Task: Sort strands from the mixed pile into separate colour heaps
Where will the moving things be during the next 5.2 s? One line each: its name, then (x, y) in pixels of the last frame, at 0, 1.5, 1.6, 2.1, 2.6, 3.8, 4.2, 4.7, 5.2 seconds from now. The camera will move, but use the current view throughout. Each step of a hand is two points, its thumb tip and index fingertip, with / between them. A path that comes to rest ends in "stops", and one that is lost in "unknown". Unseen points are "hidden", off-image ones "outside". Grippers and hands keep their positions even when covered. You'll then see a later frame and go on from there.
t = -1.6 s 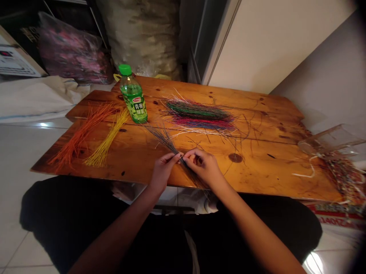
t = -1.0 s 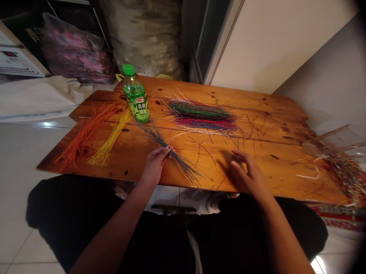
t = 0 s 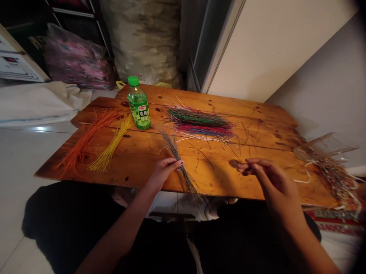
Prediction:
left hand: (182, 163)/(183, 166) (182, 164)/(183, 166) (181, 163)/(183, 166) (184, 165)/(183, 172) (182, 165)/(185, 164) (173, 156)/(175, 157) stops
right hand: (251, 168)/(244, 164) (184, 147)/(186, 145) (187, 151)/(187, 153) (185, 167)/(182, 178) (183, 168)/(187, 178) (198, 160)/(195, 156) (194, 165)/(193, 157) (197, 163)/(194, 156) (200, 162)/(201, 164)

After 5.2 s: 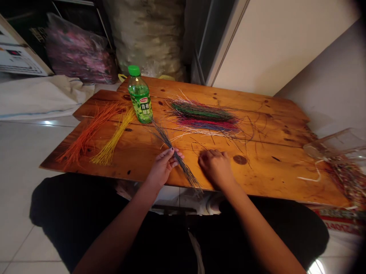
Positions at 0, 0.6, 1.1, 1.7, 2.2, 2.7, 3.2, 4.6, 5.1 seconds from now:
single grey strand: hidden hidden hidden hidden hidden (204, 171) (212, 182) hidden hidden
right hand: (203, 157)/(204, 159) (204, 161)/(203, 162) (203, 162)/(196, 159) (205, 166)/(194, 160) (204, 168)/(196, 166) (213, 188)/(206, 177) (228, 197)/(213, 184) unknown

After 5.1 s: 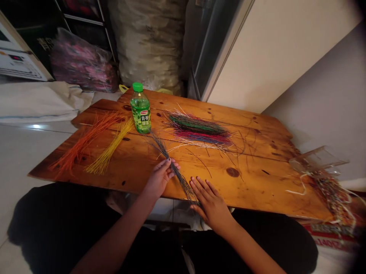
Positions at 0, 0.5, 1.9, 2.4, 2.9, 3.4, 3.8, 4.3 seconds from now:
bundle of grey strands: (173, 166) (180, 174) (166, 187) (162, 189) (157, 192) (184, 192) (224, 170) (237, 165)
left hand: (171, 160)/(173, 161) (178, 167)/(181, 170) (156, 158)/(157, 167) (145, 154)/(144, 161) (129, 150)/(128, 158) (114, 150)/(116, 152) (166, 148)/(157, 140) (170, 129)/(161, 123)
right hand: (193, 204)/(191, 182) (192, 179)/(187, 175) (174, 196)/(176, 211) (172, 201)/(174, 215) (173, 207)/(175, 222) (190, 196)/(193, 210) (224, 171)/(225, 181) (238, 167)/(237, 177)

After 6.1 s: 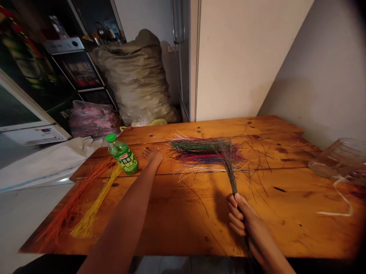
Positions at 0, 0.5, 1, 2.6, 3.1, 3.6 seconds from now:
bundle of grey strands: (235, 192) (236, 190) (235, 190) (226, 195) (226, 193) (226, 191)
left hand: (157, 148)/(148, 147) (166, 145)/(163, 143) (171, 144)/(171, 143) unknown
right hand: (235, 194)/(234, 207) (236, 192)/(236, 205) (234, 192)/(235, 204) (224, 195)/(225, 208) (225, 193)/(225, 205) (225, 193)/(225, 205)

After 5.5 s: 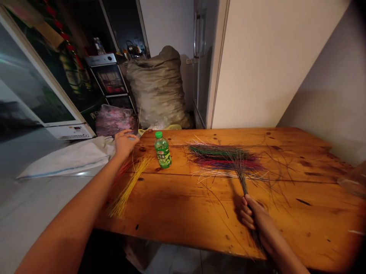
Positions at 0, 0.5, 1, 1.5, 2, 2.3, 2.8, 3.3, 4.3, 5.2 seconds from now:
bundle of grey strands: (246, 194) (247, 194) (246, 195) (246, 196) (217, 216) (197, 226) (148, 201) (148, 196) (148, 188) (148, 184)
right hand: (245, 195)/(245, 206) (245, 196)/(246, 206) (244, 196)/(245, 207) (244, 196)/(245, 207) (219, 221)/(220, 240) (201, 236)/(203, 254) (198, 262)/outside (195, 258)/(198, 273) (193, 259)/(198, 269) (249, 215)/(250, 225)

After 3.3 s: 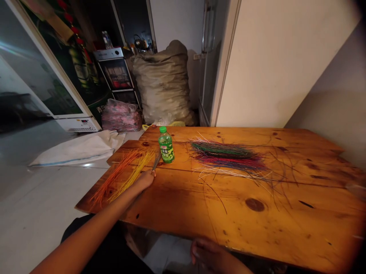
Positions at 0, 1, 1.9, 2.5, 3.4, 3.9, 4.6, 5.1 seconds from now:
bundle of grey strands: (149, 187) (149, 180) (150, 177) stops
right hand: (191, 247)/(194, 262) (190, 248)/(193, 258) (246, 211)/(247, 221) (231, 209)/(227, 217) (199, 221)/(198, 208) (244, 193)/(248, 191) (231, 172)/(230, 171) (228, 169)/(229, 170)

